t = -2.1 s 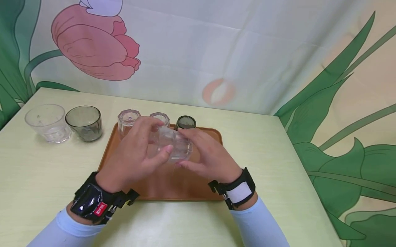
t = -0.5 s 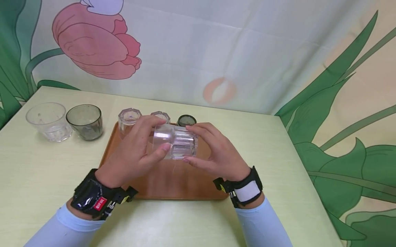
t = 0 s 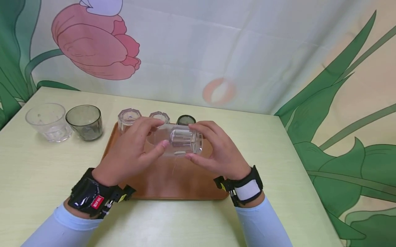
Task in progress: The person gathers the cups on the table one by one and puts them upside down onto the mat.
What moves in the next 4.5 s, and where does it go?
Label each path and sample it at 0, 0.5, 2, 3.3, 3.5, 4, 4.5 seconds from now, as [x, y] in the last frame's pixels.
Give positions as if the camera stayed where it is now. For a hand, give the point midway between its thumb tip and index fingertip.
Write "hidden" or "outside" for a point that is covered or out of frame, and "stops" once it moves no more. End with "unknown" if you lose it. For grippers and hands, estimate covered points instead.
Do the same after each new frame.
clear faceted cup: [178, 140] [183, 141] [187, 145] [185, 155] stops
left hand: [164, 132] [135, 128] [111, 154] stops
right hand: [185, 140] [186, 139] [185, 141] [181, 146] stops

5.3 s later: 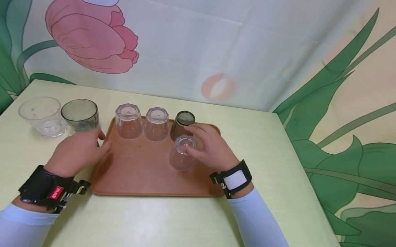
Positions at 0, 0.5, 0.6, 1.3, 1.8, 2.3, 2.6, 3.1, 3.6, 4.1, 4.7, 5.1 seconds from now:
left hand: [114, 141] [137, 129] [141, 128] [156, 123] [161, 120] [162, 123] [163, 123] [147, 115] [131, 109] [119, 108] [111, 107] [109, 107]
right hand: [182, 137] [186, 132] [186, 132] [192, 129] [192, 129] [187, 131] [186, 132] [186, 133] [181, 136] [174, 141] [171, 144] [171, 144]

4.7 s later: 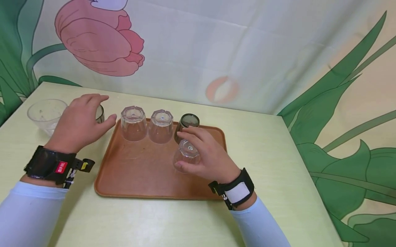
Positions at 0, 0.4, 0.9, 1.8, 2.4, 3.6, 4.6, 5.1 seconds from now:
left hand: [117, 109] [115, 108] [111, 109] [110, 111] stops

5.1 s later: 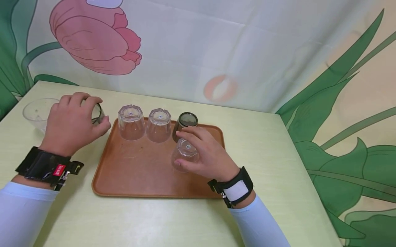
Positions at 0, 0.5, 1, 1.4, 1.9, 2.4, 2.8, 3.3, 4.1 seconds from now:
smoky gray cup: [90, 117] [103, 120] [121, 125] [130, 129] [144, 138] [159, 147] [162, 149] [163, 148] [163, 144]
left hand: [109, 111] [114, 112] [125, 115] [133, 120] [143, 128] [158, 137] [161, 140] [161, 141] [159, 137]
right hand: [175, 146] [175, 146] [174, 146] [171, 148] [170, 148] [168, 149] [167, 150] [168, 150] [173, 146]

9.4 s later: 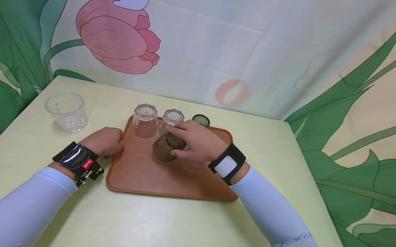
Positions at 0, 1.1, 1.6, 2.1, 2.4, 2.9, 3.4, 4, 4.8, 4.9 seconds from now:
left hand: [126, 142] [126, 141] [127, 142] [127, 141] [127, 142] [127, 140] [135, 128] [154, 124] [167, 125] [168, 125]
right hand: [168, 138] [165, 139] [166, 140] [167, 140] [171, 140] [179, 135] [185, 134] [188, 131] [192, 130] [192, 131]

